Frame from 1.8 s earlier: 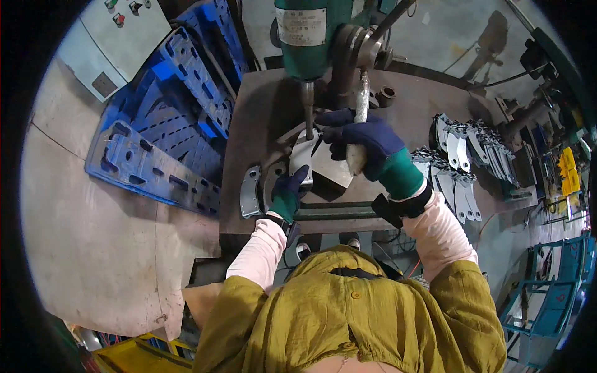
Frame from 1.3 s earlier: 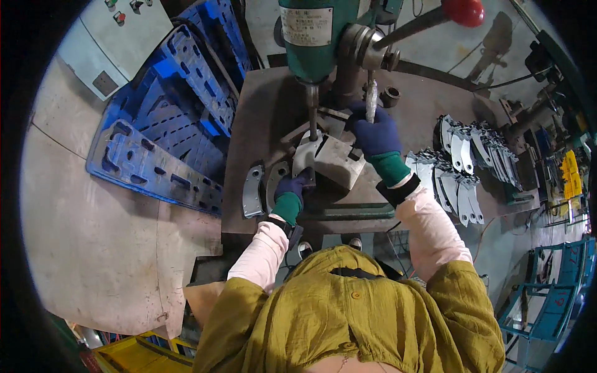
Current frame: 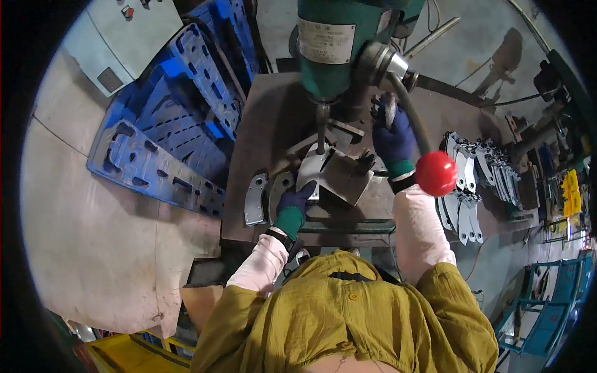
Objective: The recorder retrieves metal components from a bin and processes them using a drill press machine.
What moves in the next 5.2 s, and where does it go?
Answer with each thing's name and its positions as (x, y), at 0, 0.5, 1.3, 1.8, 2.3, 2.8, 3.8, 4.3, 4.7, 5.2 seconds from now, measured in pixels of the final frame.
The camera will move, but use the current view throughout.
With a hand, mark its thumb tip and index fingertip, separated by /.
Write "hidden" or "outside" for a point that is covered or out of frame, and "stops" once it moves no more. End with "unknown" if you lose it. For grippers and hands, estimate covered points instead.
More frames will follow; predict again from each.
drill press feed handle with plastic-wrapped grip: (390, 110) (396, 97) (433, 85) (396, 74) (396, 74) (396, 74) (396, 74) (428, 85) (377, 160) (376, 115)
curved metal plate with holes: (311, 169) (310, 172) (313, 178) (253, 201) stops
curved metal plate with holes: (279, 191) (279, 191) (279, 191) (279, 191) (279, 191) (279, 191) (312, 182) (312, 172) (309, 171) (304, 169)
left hand: (312, 182)/(310, 187) (317, 180)/(302, 182) (308, 178)/(308, 181) (252, 217)/(243, 208) (254, 206)/(244, 198) (240, 204)/(228, 196) (313, 213)/(303, 202) (308, 178)/(308, 185) (307, 179)/(311, 188) (309, 187)/(300, 189)
right hand: (378, 114)/(383, 100) (390, 99)/(398, 94) (413, 51)/(357, 57) (421, 147)/(390, 152) (474, 210)/(469, 210) (459, 236)/(469, 225) (443, 112)/(387, 108) (428, 42)/(378, 50) (374, 136)/(340, 127) (361, 138)/(358, 127)

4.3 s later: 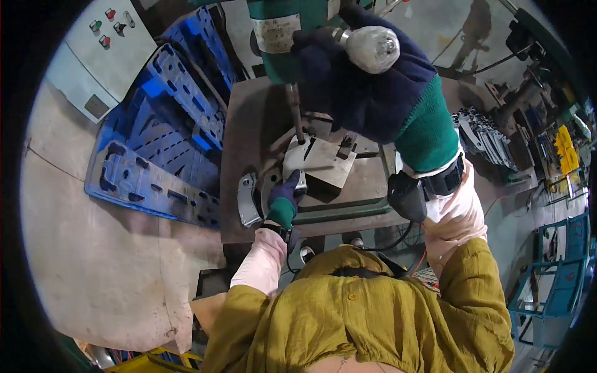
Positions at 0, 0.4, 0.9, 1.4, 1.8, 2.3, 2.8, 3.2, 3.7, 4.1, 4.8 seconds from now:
drill press feed handle with plastic-wrapped grip: (369, 48) (346, 132) (347, 99) (356, 96) (357, 98) (361, 85) (359, 78) (345, 118) (376, 39) (221, 66) (221, 66)
curved metal plate with holes: (295, 163) (292, 163) (289, 163) (294, 162) (294, 162) (292, 162) (293, 162) (296, 160) (293, 169) (239, 201) (242, 195)
left hand: (294, 171)/(296, 179) (292, 172)/(298, 181) (298, 181)/(289, 185) (296, 175)/(293, 181) (296, 176)/(294, 182) (295, 172)/(298, 181) (291, 172)/(294, 184) (294, 167)/(295, 174) (289, 185)/(288, 180) (242, 218)/(237, 219) (252, 200)/(244, 191)
right hand: (362, 11)/(313, 28) (334, 108)/(303, 107) (335, 122)/(331, 112) (341, 103)/(347, 99) (344, 102)/(349, 96) (353, 87)/(356, 70) (352, 81)/(355, 72) (333, 125)/(327, 125) (375, 37)/(333, 43) (404, 121)/(378, 132) (469, 174)/(455, 175)

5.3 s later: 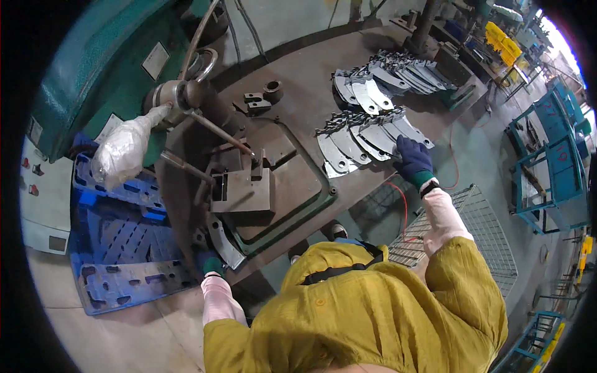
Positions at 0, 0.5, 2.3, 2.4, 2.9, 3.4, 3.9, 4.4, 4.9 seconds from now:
drill press feed handle with plastic-wrapped grip: (126, 147) (126, 147) (239, 54) (245, 67) (262, 126) (263, 105) (268, 103) (268, 89) (267, 80)
curved metal plate with holes: (201, 244) (208, 257) stops
curved metal plate with holes: (223, 242) (223, 242) (225, 201) stops
left hand: (207, 250)/(197, 245) (199, 243)/(182, 242) (228, 209)/(235, 213) (228, 209)/(236, 213) (241, 216)/(232, 211) (235, 212)/(237, 215) (230, 213)/(234, 213) (232, 211)/(236, 212) (232, 206)/(238, 214)
right hand: (399, 154)/(402, 138) (394, 157)/(392, 150) (138, 79)/(111, 134) (151, 97)/(128, 134) (225, 183)/(214, 176) (230, 139)/(229, 131) (226, 137)/(223, 128) (235, 107)/(230, 92) (237, 107)/(236, 96)

